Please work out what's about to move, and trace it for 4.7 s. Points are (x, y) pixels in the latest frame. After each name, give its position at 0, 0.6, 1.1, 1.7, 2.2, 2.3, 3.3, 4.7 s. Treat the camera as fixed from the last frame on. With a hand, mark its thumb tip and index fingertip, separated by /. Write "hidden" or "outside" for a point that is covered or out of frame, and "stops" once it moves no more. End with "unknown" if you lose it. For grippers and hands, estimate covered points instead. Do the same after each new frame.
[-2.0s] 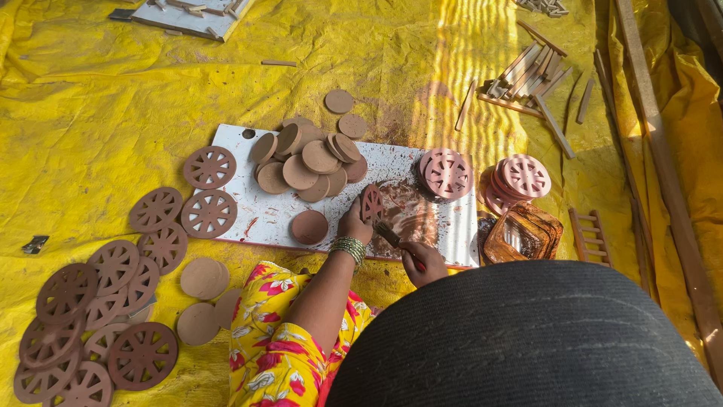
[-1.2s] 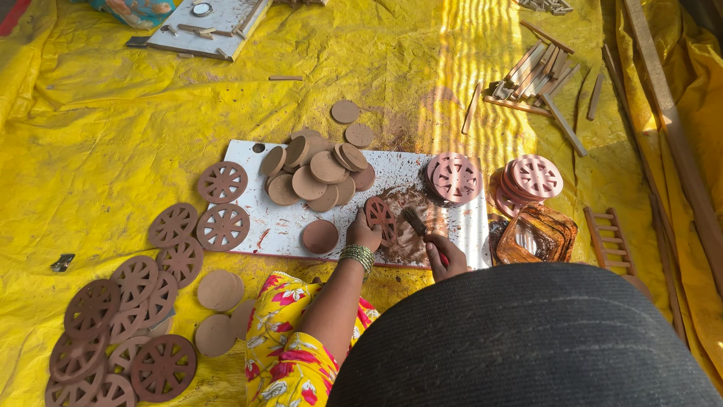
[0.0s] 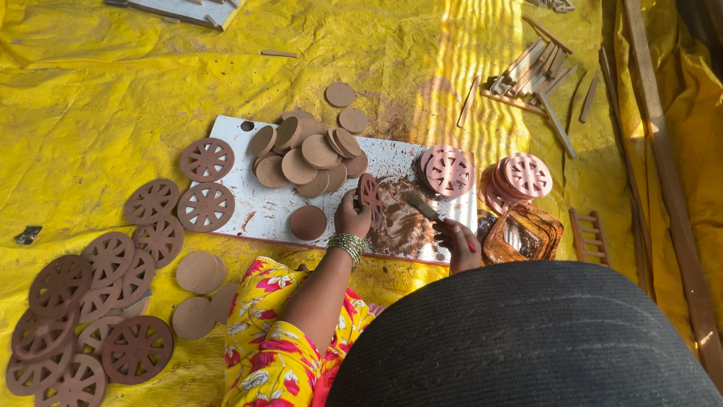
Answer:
red-handled paintbrush: (438, 220) (427, 226) (438, 233) (417, 230) (429, 231) (421, 233) (407, 239) (392, 245)
left hand: (366, 204)/(360, 192) (372, 205)/(364, 194) (370, 205)/(362, 193) (370, 204)/(362, 192) (369, 214)/(359, 195) (370, 215)/(365, 202) (361, 202)/(359, 209) (360, 211)/(353, 214)
right hand: (457, 226)/(446, 220) (427, 228)/(428, 226) (442, 237)/(445, 235) (421, 237)/(418, 232) (431, 234)/(431, 227) (427, 239)/(428, 231) (414, 246)/(413, 239) (398, 255)/(397, 247)

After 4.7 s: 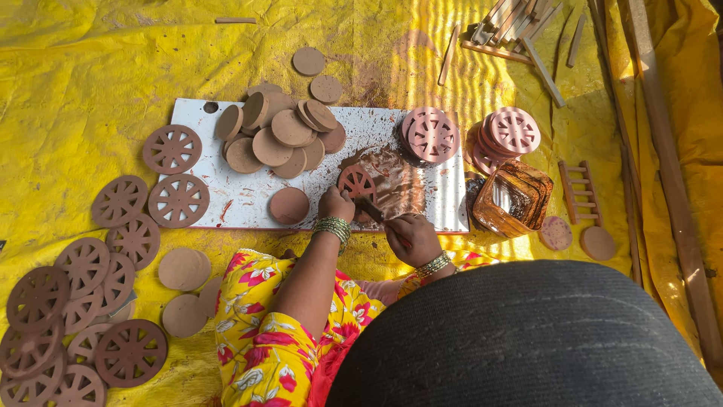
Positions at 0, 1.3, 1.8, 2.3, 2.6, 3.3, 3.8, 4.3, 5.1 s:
red-handled paintbrush: (382, 220) (384, 226) (383, 222) (379, 225) (400, 209) (378, 216) (380, 217) (386, 218) (387, 217)
left hand: (347, 187)/(340, 191) (339, 185)/(334, 189) (340, 188)/(335, 190) (341, 189)/(335, 192) (340, 187)/(334, 190) (347, 185)/(340, 173) (344, 186)/(336, 190) stops
right hand: (388, 229)/(387, 222) (388, 234)/(385, 226) (390, 233)/(387, 225) (385, 235)/(383, 228) (401, 218)/(400, 212) (382, 229)/(381, 218) (386, 226)/(386, 219) stops

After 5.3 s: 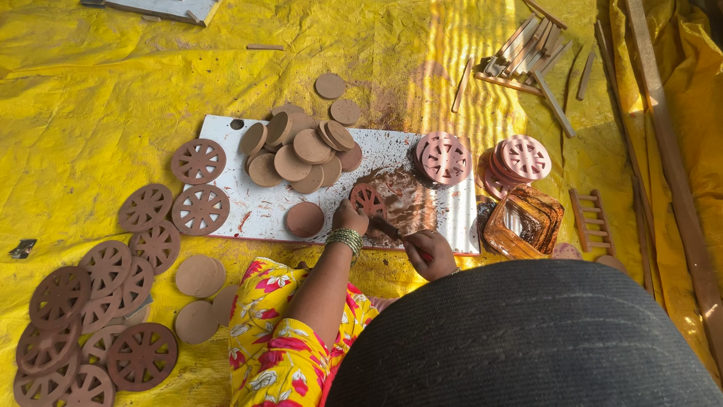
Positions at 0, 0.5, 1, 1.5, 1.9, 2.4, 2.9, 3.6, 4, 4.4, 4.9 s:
red-handled paintbrush: (399, 237) (397, 240) (395, 239) (391, 238) (400, 227) (394, 228) (393, 229) (394, 232) (397, 230) (399, 226) (402, 223)
left hand: (361, 207)/(352, 206) (361, 208)/(352, 207) (360, 208)/(350, 205) (357, 208)/(346, 204) (358, 210)/(344, 200) (357, 204)/(348, 202) (355, 202)/(346, 199) (353, 199)/(348, 202) (355, 198)/(349, 199) (356, 210)/(343, 197) (356, 204)/(342, 185)
right hand: (406, 247)/(404, 239) (404, 249)/(402, 243) (402, 247)/(400, 242) (399, 247)/(398, 241) (406, 237)/(406, 231) (398, 239)/(399, 232) (397, 240)/(398, 232) (395, 238)/(396, 233) (400, 239)/(400, 234) (401, 236)/(403, 230) (406, 230)/(405, 222)

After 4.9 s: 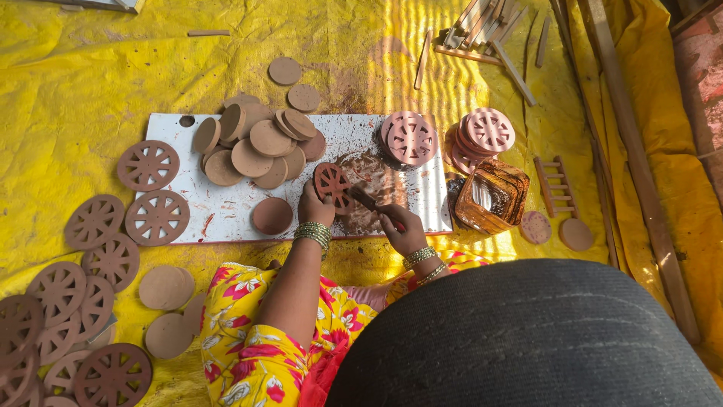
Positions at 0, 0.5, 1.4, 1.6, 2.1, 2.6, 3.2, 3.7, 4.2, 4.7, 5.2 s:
reddish-brown spoked wooden wheel: (332, 188) (335, 185) (337, 190) (336, 194) (338, 195) (343, 198) (336, 193) (338, 193) (333, 190) (333, 192) (331, 196)
red-handled paintbrush: (376, 209) (366, 223) (365, 227) (374, 213) (376, 218) (376, 209) (382, 211) (359, 220) (367, 215) (367, 220) (366, 228)
left hand: (329, 195)/(312, 176) (328, 197)/(319, 179) (328, 202)/(317, 191) (328, 202)/(315, 191) (329, 205)/(319, 197) (331, 206)/(321, 198) (319, 192)/(313, 181) (321, 194)/(317, 184) (323, 196)/(313, 173) stops
right hand: (381, 216)/(379, 208) (374, 231)/(373, 225) (370, 237)/(369, 230) (378, 222)/(379, 219) (379, 224)/(380, 221) (377, 223)/(377, 215) (383, 208)/(385, 206) (366, 232)/(365, 224) (370, 226)/(373, 217) (374, 228)/(372, 220) (371, 232)/(368, 225)

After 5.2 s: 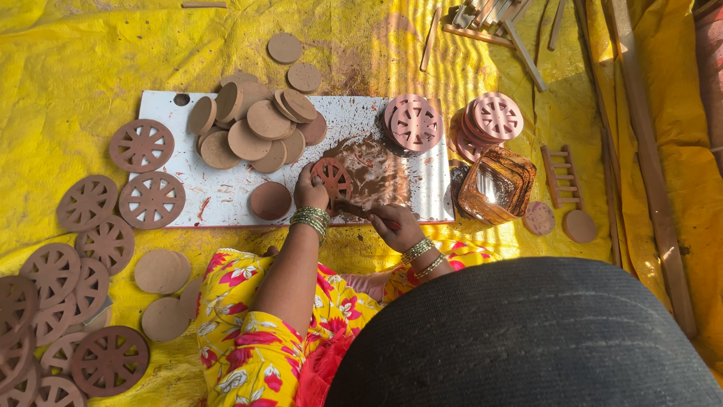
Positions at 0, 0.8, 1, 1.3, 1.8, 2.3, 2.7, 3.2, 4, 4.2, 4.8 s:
red-handled paintbrush: (366, 215) (367, 215) (364, 208) (374, 189) (372, 208) (368, 208) (366, 208) (360, 209) (362, 210) (360, 201) (355, 212)
right hand: (370, 219)/(368, 212) (371, 218)/(369, 213) (368, 213)/(367, 208) (370, 206)/(367, 191) (378, 208)/(376, 207) (373, 206)/(369, 207) (371, 206)/(370, 209) (364, 212)/(367, 213) (366, 212)/(372, 216) (360, 208)/(366, 208) (356, 216)/(364, 218)

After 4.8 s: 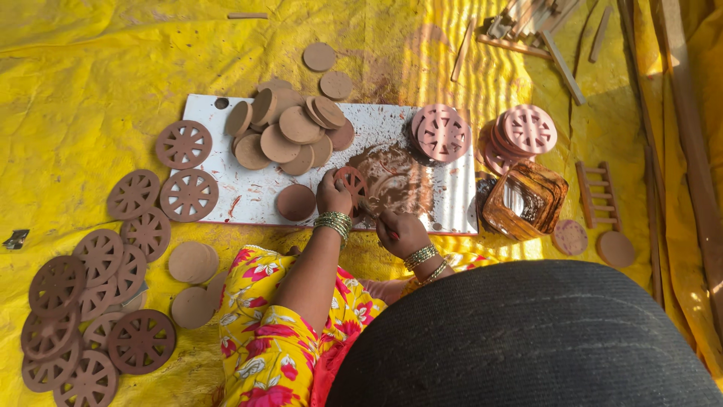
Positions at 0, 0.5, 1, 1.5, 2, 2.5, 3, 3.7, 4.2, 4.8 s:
reddish-brown spoked wooden wheel: (350, 188) (354, 184) (356, 188) (357, 188) (356, 191) (355, 193) (368, 190) (358, 184) stops
red-handled paintbrush: (376, 217) (380, 215) (387, 207) (390, 209) (392, 205) (395, 205) (399, 202) (386, 200) stops
left hand: (338, 177)/(336, 166) (346, 177)/(342, 166) (348, 179)/(343, 166) (349, 180)/(345, 165) (346, 172)/(344, 168) (342, 175)/(343, 170) (362, 182)/(363, 173) (357, 177)/(358, 169) (360, 182)/(362, 172) (361, 182)/(363, 173)
right hand: (377, 222)/(384, 223) (381, 218)/(386, 218) (386, 213)/(391, 212) (391, 210)/(394, 206) (395, 209)/(398, 206) (395, 207)/(397, 205) (399, 211)/(399, 201) (387, 211)/(388, 200) stops

